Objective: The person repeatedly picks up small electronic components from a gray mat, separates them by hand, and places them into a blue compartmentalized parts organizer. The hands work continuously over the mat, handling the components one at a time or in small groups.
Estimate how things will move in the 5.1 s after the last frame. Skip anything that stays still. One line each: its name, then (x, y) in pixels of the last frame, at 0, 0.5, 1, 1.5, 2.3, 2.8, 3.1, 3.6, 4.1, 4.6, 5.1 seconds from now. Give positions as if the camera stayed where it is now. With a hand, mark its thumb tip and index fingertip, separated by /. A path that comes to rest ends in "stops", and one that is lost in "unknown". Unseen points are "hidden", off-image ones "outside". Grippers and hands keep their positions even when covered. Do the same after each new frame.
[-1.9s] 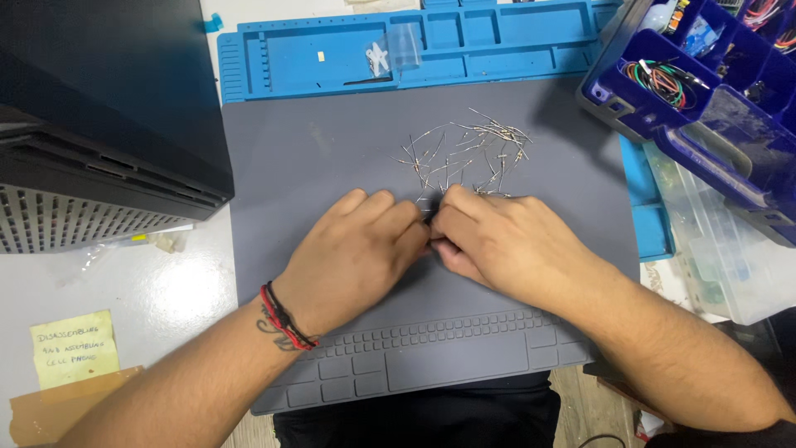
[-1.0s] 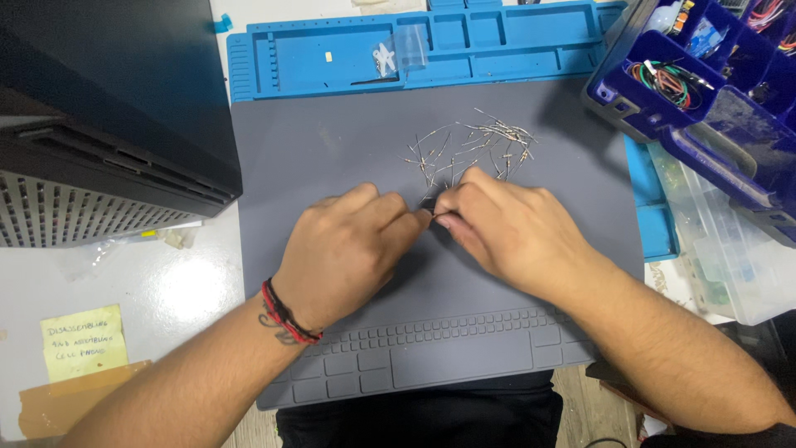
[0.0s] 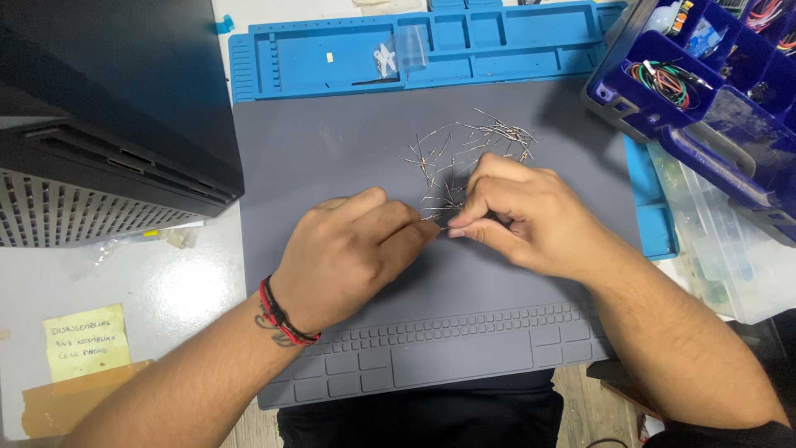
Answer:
small resistor with wire leads: hidden hidden hidden hidden (446, 207) (428, 218) stops
left hand: (423, 225)/(419, 232) (453, 261)/(436, 232) (444, 248)/(426, 227) (425, 217)/(409, 211) (430, 229)/(418, 208) (433, 225)/(414, 203) (421, 212)/(415, 217) (416, 203)/(413, 205) (415, 207)/(419, 213) (420, 217)/(413, 216) (418, 208)/(403, 221)
right hand: (456, 228)/(456, 229) (456, 234)/(459, 228) outside (675, 127)/(701, 101) (467, 208)/(476, 205) (439, 223)/(435, 209) (437, 223)/(436, 220) (443, 213)/(446, 208) (437, 215)/(446, 202) (436, 218)/(457, 209) (439, 218)/(457, 207)

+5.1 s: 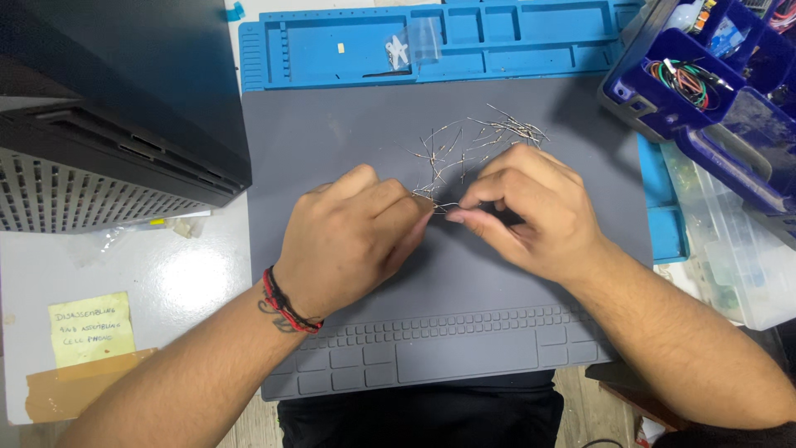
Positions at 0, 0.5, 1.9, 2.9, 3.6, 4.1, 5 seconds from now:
small resistor with wire leads: (444, 210) (445, 207) (433, 215) (418, 231) stops
small resistor with wire leads: hidden hidden hidden (414, 194) (431, 194) (433, 201) (432, 204)
left hand: (428, 204)/(413, 217) (425, 201)/(408, 215) (433, 235)/(428, 199) (405, 183)/(401, 193) (417, 196)/(426, 196) (418, 202)/(419, 206) (405, 196)/(403, 211)
right hand: (449, 215)/(468, 204) (457, 204)/(464, 207) (448, 215)/(458, 212) (437, 225)/(444, 201) (443, 195)/(440, 190) (441, 204)/(446, 191) (448, 199)/(454, 204)

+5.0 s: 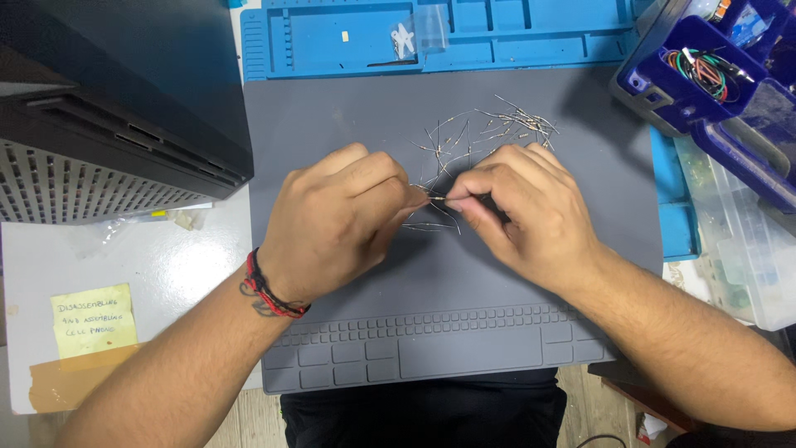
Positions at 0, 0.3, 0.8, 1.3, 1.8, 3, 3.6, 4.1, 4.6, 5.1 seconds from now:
small resistor with wire leads: (438, 198) (436, 201) (416, 228) (414, 231) hidden hidden hidden hidden hidden hidden
small resistor with wire leads: hidden hidden hidden hidden (436, 208) (443, 199) (417, 234) stops
small resistor with wire leads: hidden hidden hidden hidden hidden hidden (430, 189) (428, 205) (436, 209) (449, 200)
left hand: (410, 189)/(408, 205) (416, 197)/(412, 206) (394, 221)/(388, 233) (411, 241)/(372, 234) (419, 195)/(417, 206) (427, 205)/(423, 211) (403, 236)/(401, 234) (432, 212)/(406, 196) (433, 192)/(383, 208) (444, 209)/(428, 205)
right hand: (454, 192)/(461, 198) (452, 196)/(460, 198) (444, 223)/(452, 209) (439, 212)/(454, 207) (445, 210)/(453, 202) (457, 191)/(467, 195) (446, 190)/(447, 183) (444, 209)/(447, 197) (446, 215)/(450, 208) (467, 195)/(470, 193)

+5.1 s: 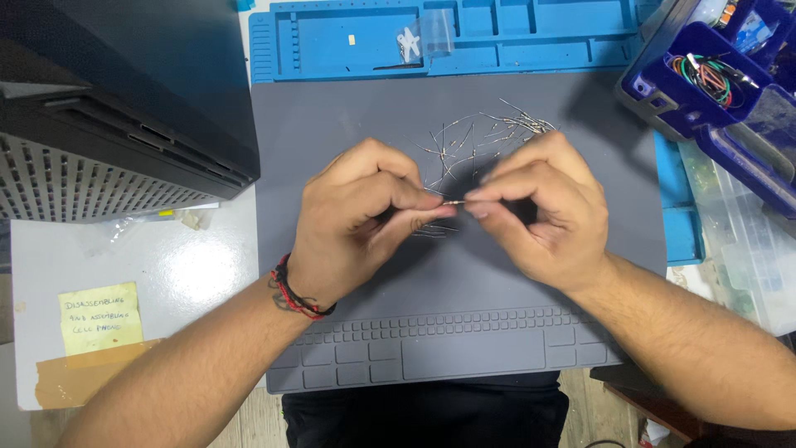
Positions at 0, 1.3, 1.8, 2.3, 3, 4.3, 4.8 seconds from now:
small resistor with wire leads: (454, 203) (451, 212) (433, 199) (420, 233) (420, 233) hidden hidden
small resistor with wire leads: hidden hidden hidden (419, 189) (423, 195) (432, 196) (430, 204)
left hand: (449, 212)/(434, 209) (438, 206)/(433, 208) (423, 200)/(414, 196) (401, 256)/(396, 247) (413, 203)/(395, 202) (417, 192)/(406, 204) (402, 190)/(392, 214)
right hand: (473, 198)/(475, 196) (461, 216)/(464, 208) (471, 202)/(476, 140) (436, 199)/(429, 185) (434, 201)/(430, 188) (436, 191)/(440, 194) (442, 194)/(448, 196)

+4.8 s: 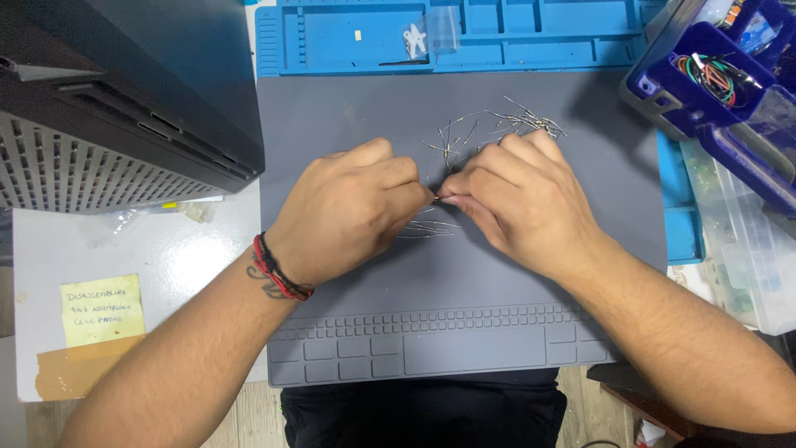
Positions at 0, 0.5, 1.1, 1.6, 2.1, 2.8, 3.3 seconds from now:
small resistor with wire leads: (437, 198) (420, 201) (427, 211) (427, 211) (427, 211) (427, 211) hidden
left hand: (407, 184)/(397, 209) (407, 190)/(393, 200) (414, 184)/(402, 190) (419, 193)/(400, 201) (416, 185)/(398, 195) (430, 191)/(423, 190) (432, 196)/(421, 199)
right hand: (446, 189)/(453, 191) (448, 199)/(449, 183) (438, 208)/(438, 198) (472, 164)/(459, 161) (450, 185)/(433, 173) (446, 186)/(446, 182) (448, 191)/(452, 195)

